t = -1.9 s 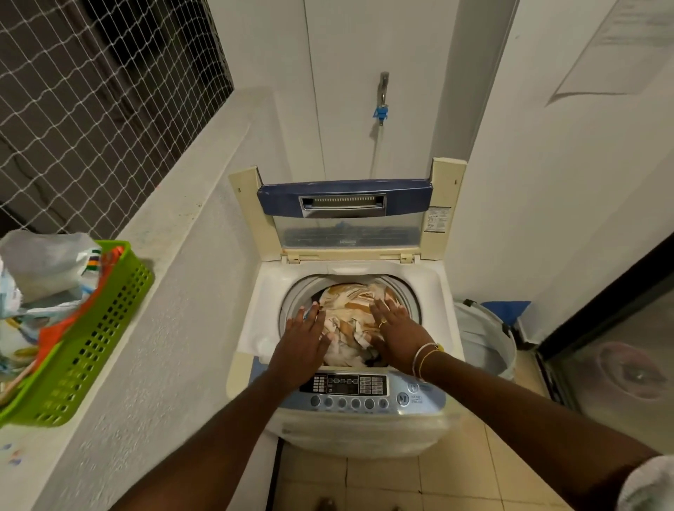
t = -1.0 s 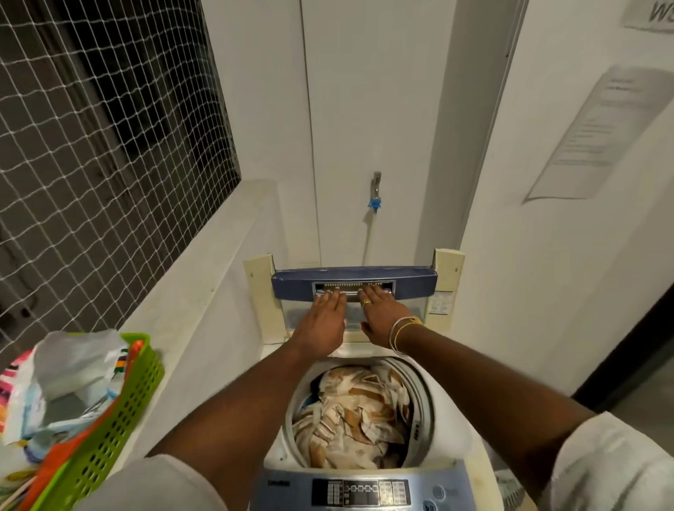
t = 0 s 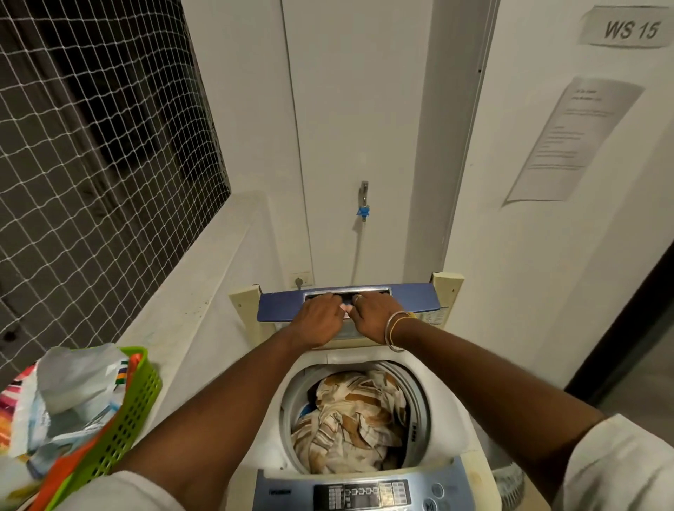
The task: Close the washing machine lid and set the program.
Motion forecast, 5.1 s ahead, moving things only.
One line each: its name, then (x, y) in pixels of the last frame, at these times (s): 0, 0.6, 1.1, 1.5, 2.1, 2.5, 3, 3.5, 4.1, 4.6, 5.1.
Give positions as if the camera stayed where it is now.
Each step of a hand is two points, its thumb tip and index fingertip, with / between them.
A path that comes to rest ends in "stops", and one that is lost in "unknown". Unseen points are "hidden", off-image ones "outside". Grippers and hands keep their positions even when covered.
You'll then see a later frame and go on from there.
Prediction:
blue and cream washing machine lid with window: (348, 302) (347, 331) (348, 368) (352, 381) (353, 384) stops
left hand: (341, 306)/(335, 313) (346, 339)/(348, 345) (344, 420)/(342, 431) (341, 452)/(338, 460) (342, 457)/(345, 460) (344, 460)/(347, 460) (334, 469)/(345, 455) (341, 503)/(337, 467) outside/(353, 510) outside outside
right hand: (348, 304)/(359, 314) (352, 344)/(351, 346) (360, 422)/(369, 422) (368, 451)/(376, 456) (375, 456)/(374, 457) (372, 462)/(372, 456) (374, 464)/(374, 459) (365, 496)/(379, 457) outside/(405, 502) outside outside

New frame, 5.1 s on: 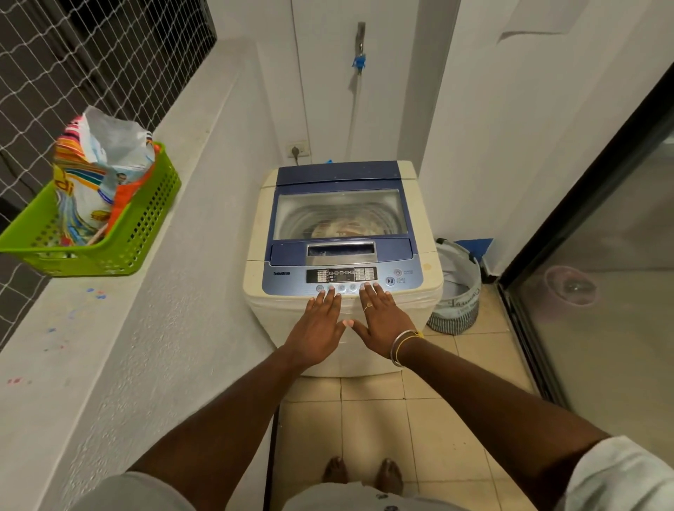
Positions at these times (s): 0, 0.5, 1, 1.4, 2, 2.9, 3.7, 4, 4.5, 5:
left hand: (345, 319)/(336, 292) (343, 316)/(334, 289) (342, 316)/(335, 289) (346, 316)/(338, 288) (347, 312)/(339, 286) (349, 304)/(342, 279) (344, 310)/(334, 284) (339, 321)/(330, 295) (332, 330)/(323, 302) (328, 330)/(319, 302)
right hand: (348, 318)/(364, 286) (344, 316)/(359, 286) (344, 317)/(356, 289) (350, 317)/(359, 290) (385, 299)/(394, 276) (393, 279)/(396, 276) (356, 310)/(366, 279) (344, 325)/(355, 292) (341, 331)/(351, 301) (342, 330)/(351, 301)

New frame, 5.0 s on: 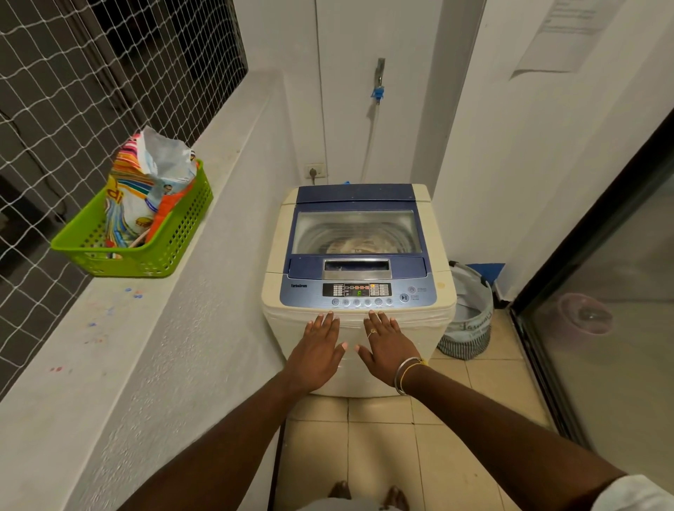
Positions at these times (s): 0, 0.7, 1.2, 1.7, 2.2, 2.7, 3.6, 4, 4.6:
left hand: (344, 341)/(336, 314) (342, 334)/(335, 309) (334, 329)/(326, 305) (320, 329)/(311, 304) (322, 325)/(314, 302) (324, 326)/(317, 303) (341, 338)/(334, 312) (348, 341)/(341, 314) (350, 348)/(343, 320)
right hand: (358, 342)/(366, 314) (353, 337)/(362, 310) (342, 332)/(350, 306) (334, 330)/(342, 303) (332, 329)/(343, 307) (331, 333)/(339, 305) (352, 342)/(364, 313) (360, 347)/(373, 319) (359, 353)/(372, 325)

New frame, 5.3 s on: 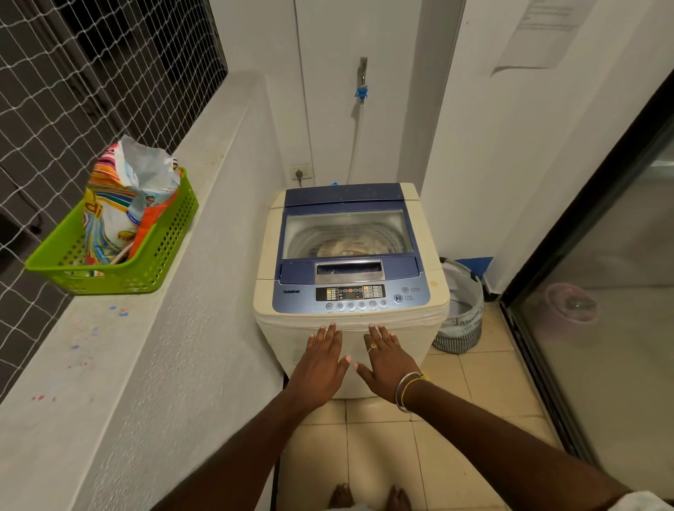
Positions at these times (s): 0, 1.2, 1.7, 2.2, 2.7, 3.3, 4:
left hand: (348, 353)/(339, 326) (351, 339)/(343, 311) (352, 335)/(344, 309) (350, 334)/(342, 307) (346, 351)/(337, 322) (354, 355)/(341, 323) (344, 345)/(334, 316)
right hand: (354, 359)/(367, 329) (381, 328)/(396, 302) (388, 317)/(396, 303) (382, 318)/(389, 303) (372, 362)/(376, 326) (365, 362)/(376, 325) (357, 358)/(371, 317)

